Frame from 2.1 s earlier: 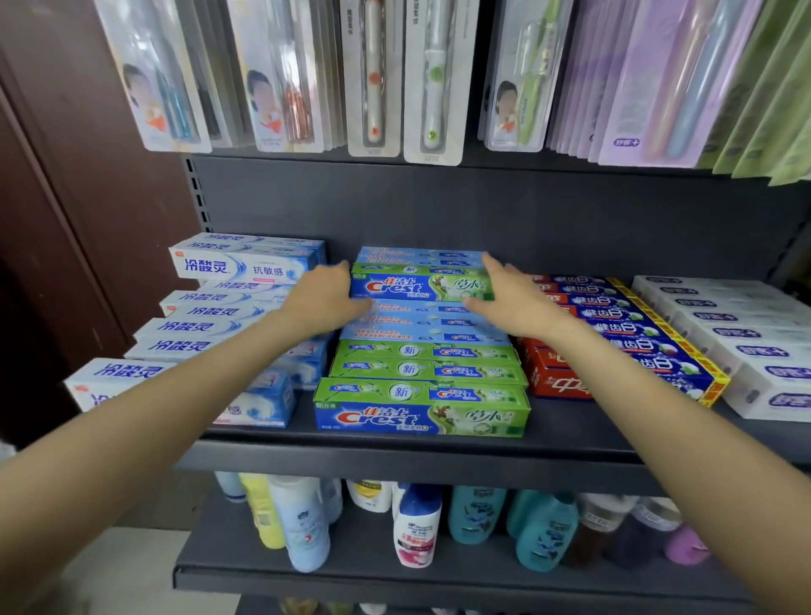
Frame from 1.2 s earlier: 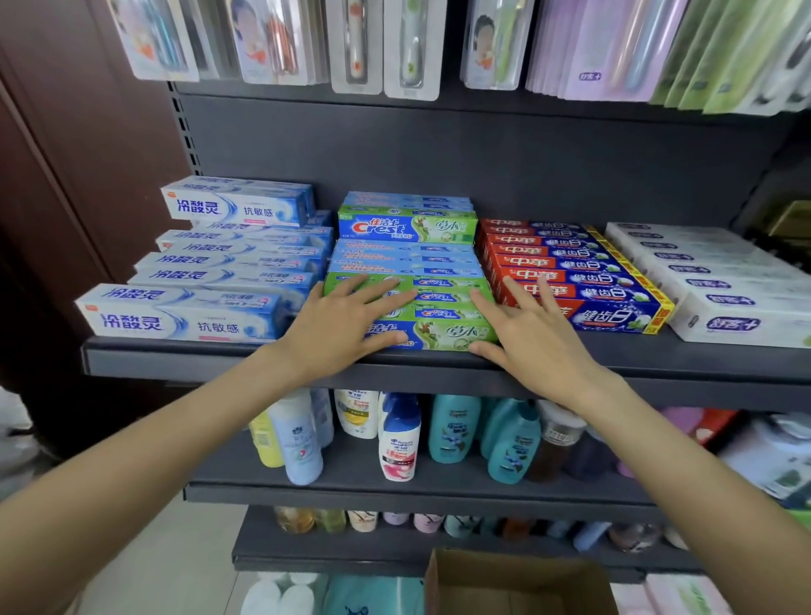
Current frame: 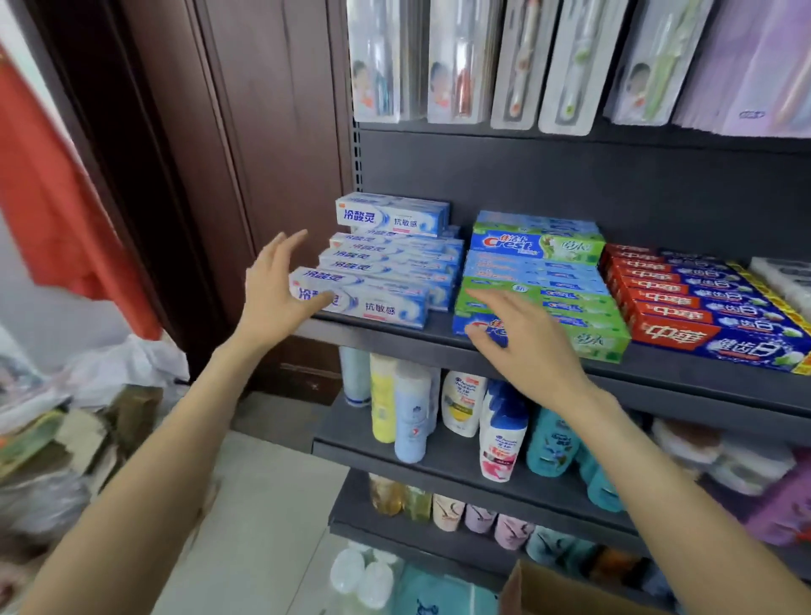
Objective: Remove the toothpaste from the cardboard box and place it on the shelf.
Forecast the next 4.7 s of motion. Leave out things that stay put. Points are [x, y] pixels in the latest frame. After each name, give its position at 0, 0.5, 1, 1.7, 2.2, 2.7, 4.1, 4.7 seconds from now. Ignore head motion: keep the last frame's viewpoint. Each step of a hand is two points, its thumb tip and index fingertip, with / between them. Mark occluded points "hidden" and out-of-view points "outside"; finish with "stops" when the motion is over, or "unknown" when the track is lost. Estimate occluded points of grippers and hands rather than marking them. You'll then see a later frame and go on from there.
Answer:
left hand: [334, 291]/[304, 236] [355, 296]/[334, 247] [319, 187]/[315, 177] [369, 205]/[358, 196] [375, 215]/[358, 197] [355, 215]/[359, 216] [341, 231]/[354, 249] [344, 230]/[347, 242]
right hand: [468, 321]/[467, 283] [410, 300]/[413, 263] [396, 232]/[414, 194] [421, 222]/[443, 194] [422, 230]/[443, 197] [433, 237]/[443, 220] [418, 247]/[430, 236] [403, 255]/[420, 246]

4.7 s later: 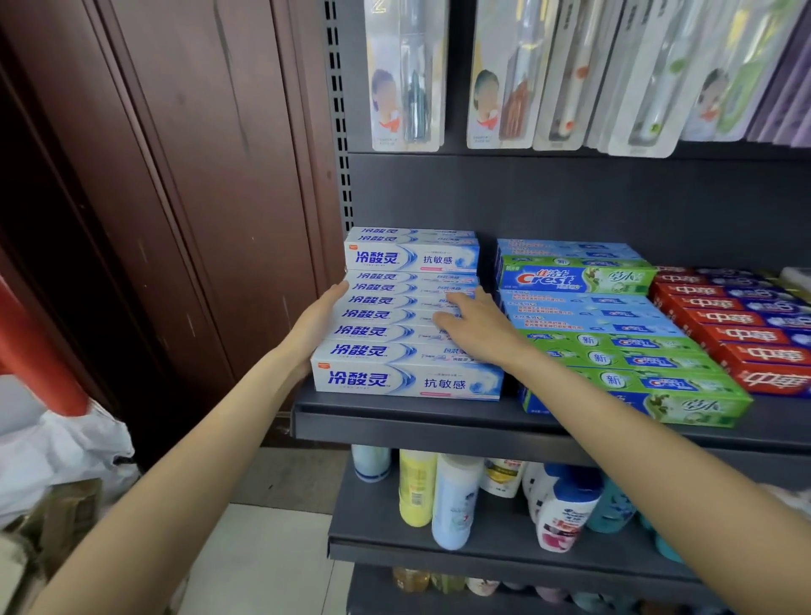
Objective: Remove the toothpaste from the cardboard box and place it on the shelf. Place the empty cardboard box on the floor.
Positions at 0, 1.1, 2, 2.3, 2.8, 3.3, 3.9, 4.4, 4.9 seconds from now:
left hand: [356, 287]/[348, 292] [377, 351]/[345, 277] [359, 265]/[344, 230] [360, 266]/[344, 230] [374, 279]/[367, 270] [375, 298]/[371, 273] [417, 300]/[420, 272] outside outside
right hand: [434, 311]/[445, 292] [424, 355]/[434, 294] [449, 267]/[463, 232] [451, 270]/[462, 230] [440, 289]/[465, 246] [423, 299]/[445, 276] [465, 303]/[454, 283] outside outside

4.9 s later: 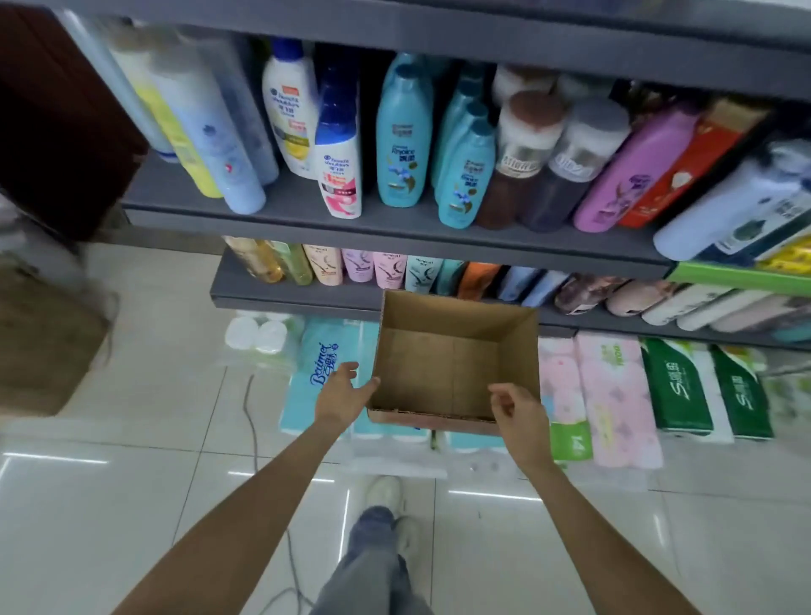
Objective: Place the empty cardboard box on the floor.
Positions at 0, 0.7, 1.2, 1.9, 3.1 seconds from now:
brown cardboard box: [454, 361] [426, 389] [333, 594] outside outside
left hand: [379, 377]/[357, 365] [351, 456]/[346, 425] outside outside outside
right hand: [495, 403]/[489, 393] [527, 408]/[527, 398] [390, 557]/[367, 543] outside outside

